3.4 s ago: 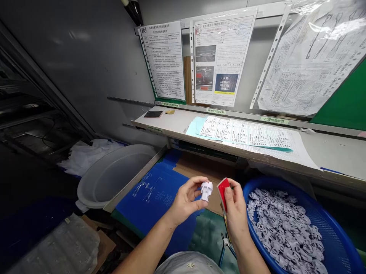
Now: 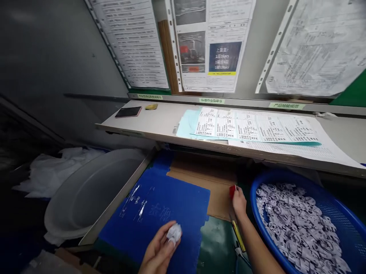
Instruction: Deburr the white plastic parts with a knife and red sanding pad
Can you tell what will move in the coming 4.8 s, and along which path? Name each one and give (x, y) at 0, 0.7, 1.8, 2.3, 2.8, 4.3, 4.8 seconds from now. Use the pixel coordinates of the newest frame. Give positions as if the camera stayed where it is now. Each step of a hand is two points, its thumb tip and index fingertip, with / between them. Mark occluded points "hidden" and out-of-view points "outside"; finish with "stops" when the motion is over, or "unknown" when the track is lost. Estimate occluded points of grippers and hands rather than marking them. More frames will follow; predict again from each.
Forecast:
white plastic part: (174, 234) (233, 238) (262, 271) (244, 231) (235, 204) (239, 201) (236, 195)
red sanding pad with black back: (233, 192) (243, 225) (274, 225) (258, 209) (252, 206) (255, 179) (257, 182)
left hand: (175, 232)/(177, 218) (246, 271)/(233, 217) outside/(254, 232) outside/(244, 204) (252, 236)/(235, 190) (240, 215)/(231, 182) (243, 216)/(227, 182)
right hand: (233, 186)/(231, 186) (249, 253)/(245, 213) (276, 245)/(267, 216) (262, 242)/(255, 217) (256, 229)/(251, 196) (256, 224)/(257, 188) (254, 218)/(256, 188)

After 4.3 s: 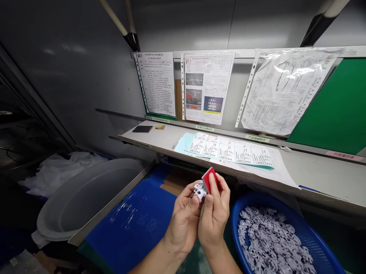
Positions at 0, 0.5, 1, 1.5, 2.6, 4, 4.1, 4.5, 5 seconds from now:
white plastic part: (200, 191) (200, 189) (195, 189) (197, 194) (195, 188) (196, 192) (199, 202) (196, 189) (198, 198)
red sanding pad with black back: (210, 180) (213, 183) (208, 191) (207, 197) (207, 194) (206, 201) (205, 183) (217, 200) (209, 201)
left hand: (196, 195)/(199, 183) (200, 199)/(197, 182) (201, 200)/(197, 181) (201, 201)/(199, 183) (195, 191)/(196, 180) (195, 199)/(197, 184) (197, 200)/(198, 184) (191, 195)/(195, 181) (203, 212)/(202, 189)
right hand: (207, 206)/(210, 185) (208, 205)/(211, 185) (208, 205)/(208, 184) (208, 206)/(209, 186) (207, 206)/(207, 185) (205, 208)/(206, 185) (205, 206)/(204, 184) (213, 217)/(210, 195) (209, 216)/(204, 195)

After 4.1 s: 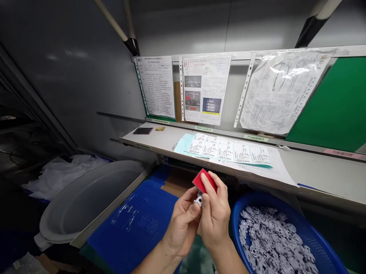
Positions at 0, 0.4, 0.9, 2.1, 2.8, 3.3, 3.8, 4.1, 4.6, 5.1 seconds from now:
white plastic part: (198, 199) (195, 187) (197, 196) (205, 213) (203, 205) (202, 200) (207, 202) (210, 204) (209, 214) (205, 202)
red sanding pad with black back: (204, 181) (216, 197) (208, 199) (210, 199) (208, 196) (220, 198) (219, 208) (211, 209) (217, 204) (222, 204)
left hand: (196, 198)/(198, 183) (190, 192)/(195, 180) (202, 208)/(201, 187) (207, 220)/(200, 172) (207, 216)/(206, 170) (203, 209)/(205, 169) (204, 203)/(214, 180) (208, 205)/(218, 183) (206, 212)/(220, 188) (204, 210)/(204, 185)
right hand: (204, 203)/(203, 182) (212, 214)/(209, 193) (208, 213)/(203, 193) (214, 214)/(206, 195) (213, 212)/(204, 196) (222, 210)/(213, 194) (221, 221)/(217, 206) (214, 215)/(209, 204) (216, 204)/(214, 194) (221, 215)/(218, 199)

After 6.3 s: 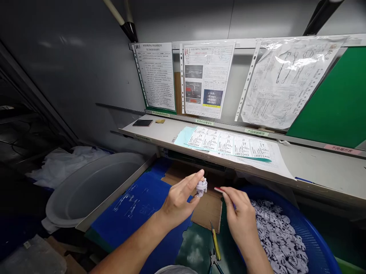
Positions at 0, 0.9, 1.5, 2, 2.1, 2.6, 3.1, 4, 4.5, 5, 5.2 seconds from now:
white plastic part: (201, 186) (197, 185) (193, 182) (199, 180) (201, 179) (201, 181) (197, 181) (198, 183) (197, 192) (188, 196) (181, 200)
red sanding pad with black back: (220, 190) (207, 195) (194, 204) (224, 185) (217, 186) (209, 184) (202, 189) (204, 185) (210, 207) (200, 201) (195, 200)
left hand: (196, 191)/(202, 174) (198, 189)/(194, 167) (193, 184)/(191, 163) (195, 184)/(199, 165) (195, 184)/(200, 167) (199, 188)/(199, 167) (195, 186)/(188, 164) (192, 187)/(197, 168) (198, 199)/(188, 170) (186, 208)/(184, 175) (181, 207)/(182, 180)
right hand: (225, 195)/(218, 189) (214, 204)/(203, 193) (206, 211)/(194, 199) (224, 196)/(213, 182) (223, 197)/(212, 182) (214, 195)/(204, 187) (212, 205)/(200, 199) (218, 196)/(209, 183) (214, 200)/(208, 197) (188, 205)/(188, 198) (187, 208)/(187, 197)

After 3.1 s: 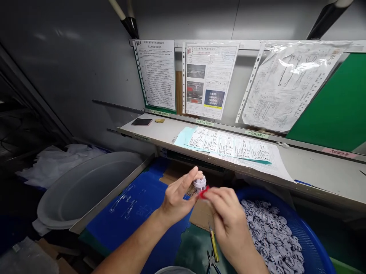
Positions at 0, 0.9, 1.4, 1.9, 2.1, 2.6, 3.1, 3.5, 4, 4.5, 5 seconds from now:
white plastic part: (200, 185) (200, 187) (199, 197) (189, 200) (183, 204) (188, 206) (176, 205) (162, 221) (164, 214) (181, 214) (190, 226)
red sanding pad with black back: (204, 193) (206, 189) (211, 211) (201, 205) (196, 204) (203, 208) (188, 231) (187, 248) stops
yellow-handled knife: (214, 245) (214, 245) (214, 245) (214, 245) (214, 245) (214, 245) (214, 245) (214, 235) (214, 237) (210, 223) (239, 226)
left hand: (196, 190)/(192, 168) (194, 191)/(200, 172) (200, 204)/(191, 174) (188, 213)/(186, 178) (182, 212)/(184, 184) (186, 218)/(188, 186) (174, 204)/(180, 197) (159, 215)/(170, 206) (162, 222)/(170, 202) (182, 226)/(187, 202) (190, 243)/(194, 215)
right hand: (214, 210)/(202, 203) (220, 200)/(212, 187) (216, 204)/(209, 201) (189, 209)/(189, 201) (189, 213)/(188, 201) (192, 213)/(192, 207) (184, 229)/(187, 229) (211, 233)/(215, 231) (209, 234)/(212, 233) (203, 221)/(202, 228) (190, 237)/(209, 231)

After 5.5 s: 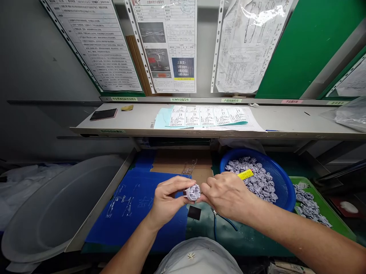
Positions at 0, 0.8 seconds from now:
white plastic part: (193, 193) (193, 178)
yellow-handled knife: (236, 179) (202, 199)
left hand: (196, 200)/(195, 184) (201, 184)/(189, 173)
right hand: (197, 196)/(210, 195) (202, 176)/(194, 183)

